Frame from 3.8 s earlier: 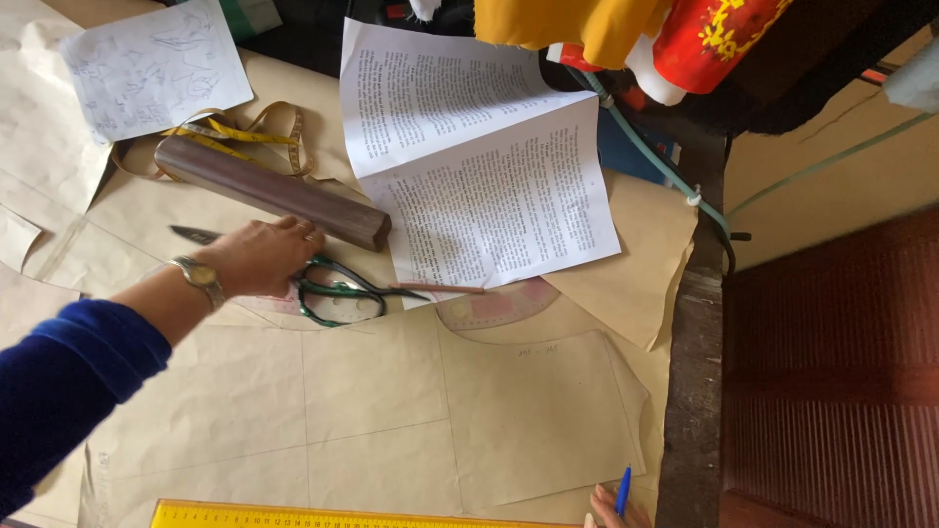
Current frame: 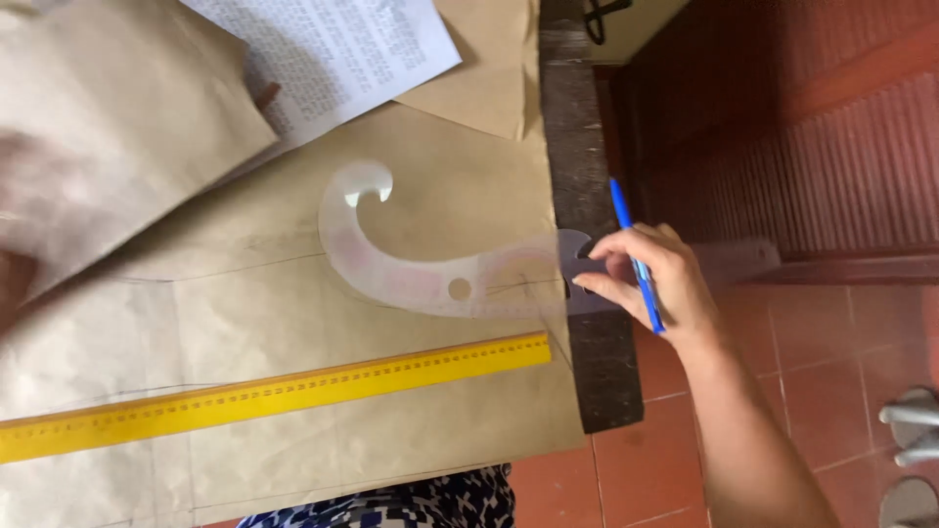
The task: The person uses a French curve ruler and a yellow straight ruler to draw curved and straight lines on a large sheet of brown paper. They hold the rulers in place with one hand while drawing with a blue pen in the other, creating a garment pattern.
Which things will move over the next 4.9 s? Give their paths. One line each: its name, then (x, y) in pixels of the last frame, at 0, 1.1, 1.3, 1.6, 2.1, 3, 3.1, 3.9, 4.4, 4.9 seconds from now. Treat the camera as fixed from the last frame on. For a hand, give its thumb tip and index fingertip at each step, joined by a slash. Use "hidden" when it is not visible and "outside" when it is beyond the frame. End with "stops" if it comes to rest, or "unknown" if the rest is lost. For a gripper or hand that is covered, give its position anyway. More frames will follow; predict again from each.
translucent French curve ruler: (514, 279) (519, 258) (525, 260) (529, 257) (527, 256) (523, 252) (522, 252) (514, 262) stops
brown paper pattern piece: (95, 132) (91, 195) stops
left hand: (140, 251)/(114, 190) (337, 279)/(363, 249) (333, 270)/(355, 238) (331, 267)/(353, 235) (415, 357)/(412, 291) (404, 349)/(402, 282) (398, 351)/(402, 286) (372, 322)/(399, 286) stops
right hand: (581, 282)/(597, 258) (610, 219)/(616, 229) (620, 219)/(628, 228) (621, 217)/(628, 228) (619, 217)/(627, 229) (610, 215)/(620, 226) (610, 216)/(619, 226) (607, 224)/(619, 232) stops

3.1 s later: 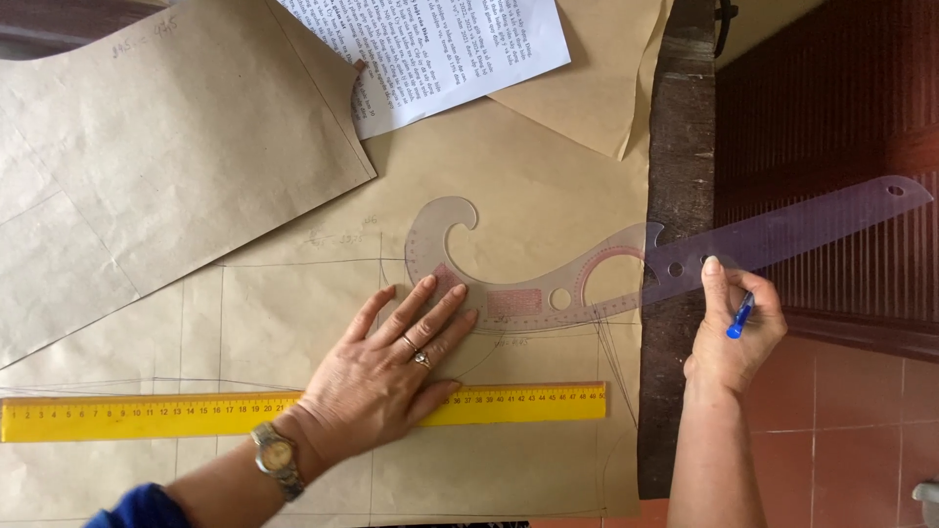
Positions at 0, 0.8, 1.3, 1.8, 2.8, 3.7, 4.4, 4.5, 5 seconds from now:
left hand: (457, 382)/(474, 312) (436, 349)/(473, 314) stops

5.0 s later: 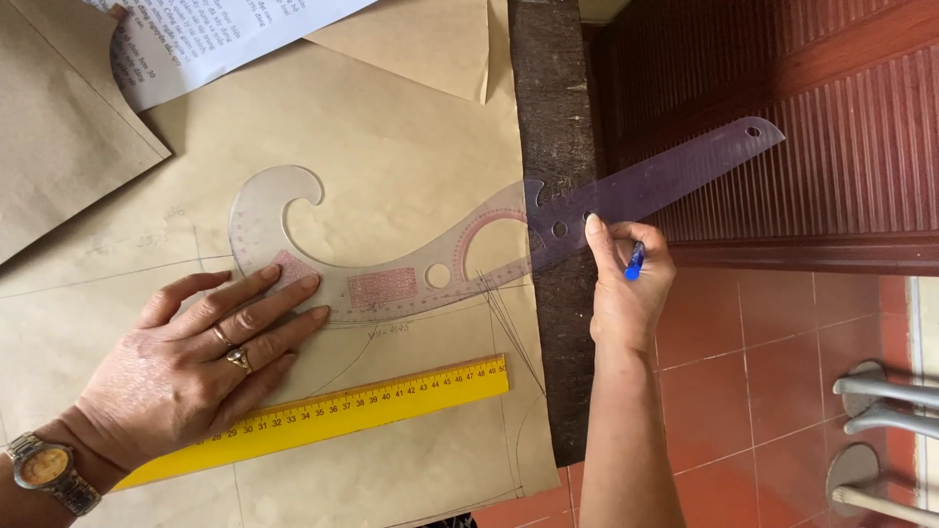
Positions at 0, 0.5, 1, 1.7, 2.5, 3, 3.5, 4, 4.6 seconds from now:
blue pen: (635, 261) (635, 262) (637, 271) (590, 276) stops
right hand: (593, 222)/(609, 236) (593, 222)/(608, 236) (580, 240)/(639, 227) (510, 273)/(575, 232) (514, 271)/(574, 235) (522, 275)/(577, 240) stops

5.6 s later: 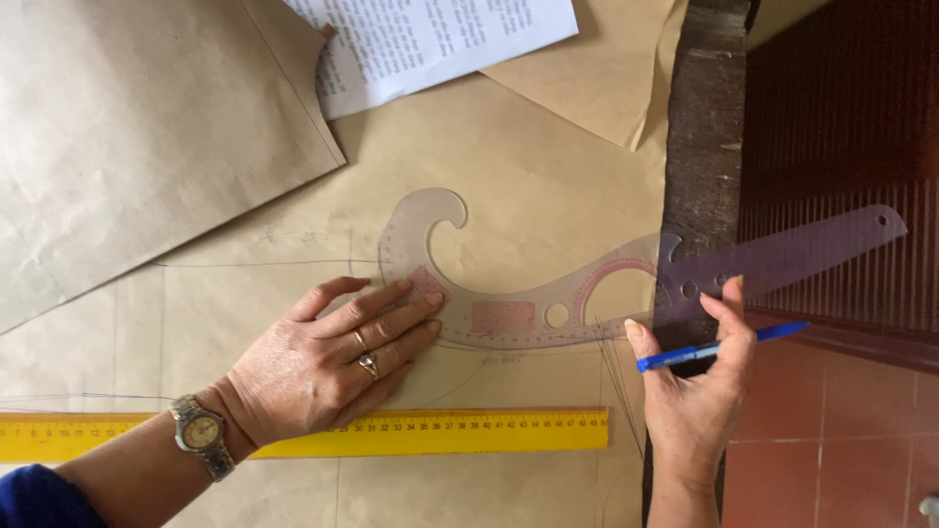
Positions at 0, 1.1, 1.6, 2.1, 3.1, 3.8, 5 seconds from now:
left hand: (407, 367)/(436, 326) (408, 365)/(436, 325) (408, 366)/(436, 325) (411, 368)/(439, 321) (407, 363)/(438, 322) (406, 362)/(437, 322) (461, 287)/(566, 327)

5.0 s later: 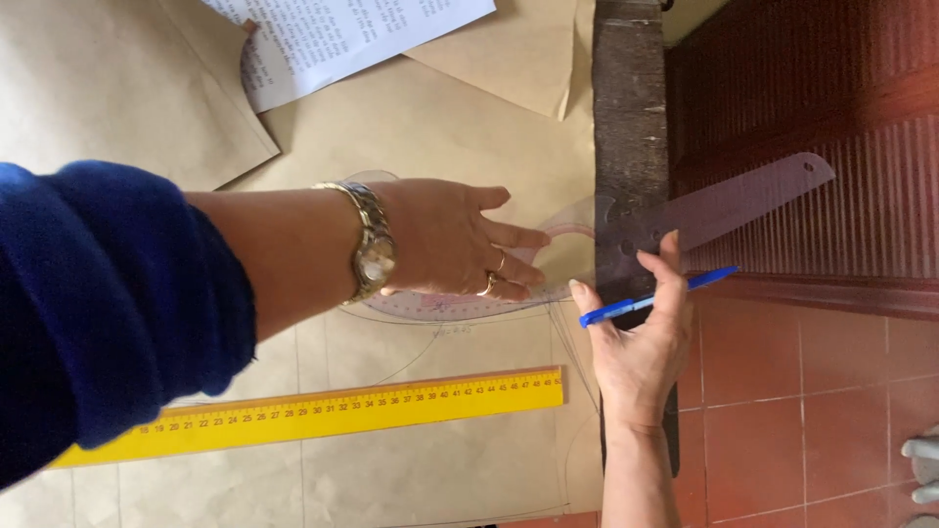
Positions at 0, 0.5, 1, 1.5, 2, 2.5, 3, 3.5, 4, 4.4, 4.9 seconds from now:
blue pen: (656, 298) (705, 356) (621, 382) (611, 383) (616, 384) (588, 389) (556, 392) (517, 380) (533, 358) (462, 371) (628, 356)
left hand: (415, 267)/(519, 297) (431, 266)/(525, 294) (419, 271)/(527, 298) (434, 270)/(522, 296) (433, 270)/(527, 296) (428, 275)/(517, 300) (444, 280)/(521, 299) (438, 285)/(523, 299) (444, 285)/(531, 299) (451, 280)/(530, 295) (436, 277)/(528, 297)
right hand: (578, 287)/(639, 259) (698, 320)/(689, 281) (591, 360)/(590, 337) (579, 361)/(582, 337) (583, 356)/(584, 337) (555, 359)/(554, 342) (526, 361)/(522, 343) (484, 356)/(479, 341) (489, 345)/(480, 332) (423, 351)/(415, 333) (578, 338)/(573, 319)

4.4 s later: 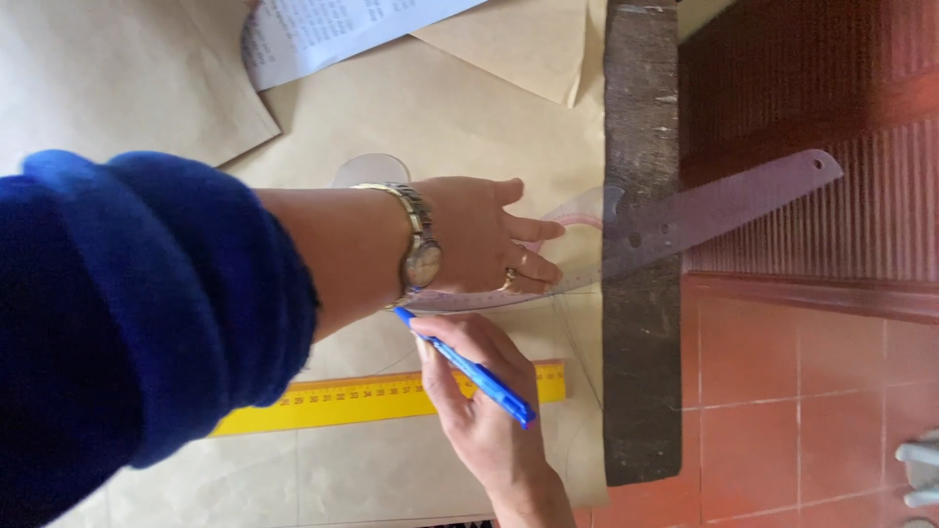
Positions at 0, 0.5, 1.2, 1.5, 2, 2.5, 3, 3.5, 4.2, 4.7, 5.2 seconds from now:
translucent French curve ruler: (558, 263) (550, 264) (548, 261) (555, 258) (528, 117) (528, 108) stops
yellow straight ruler: (291, 406) (291, 406) (291, 406) (291, 406) (291, 406) (291, 406) (294, 392) (362, 481) outside (605, 513) (600, 506)
blue pen: (464, 365) (633, 353) (633, 320) (644, 319) (672, 331) (710, 354) (727, 431) (521, 508) outside outside outside
left hand: (452, 273)/(533, 290) (438, 270)/(530, 292) (424, 308)/(489, 259) (434, 309)/(468, 256) (415, 214)/(426, 141) (332, 382)/(333, 331) (276, 407)/(281, 350) (333, 478)/(350, 449) (544, 438)/(605, 442) (554, 390)/(572, 347) (555, 387)/(575, 347)
right hand: (424, 344)/(416, 326) (583, 334)/(578, 314) (620, 305)/(610, 278) (631, 305)/(623, 272) (664, 312)/(652, 275) (698, 332)/(686, 304) (714, 406)/(697, 373) (483, 509)/(501, 475) outside outside outside/(612, 527)

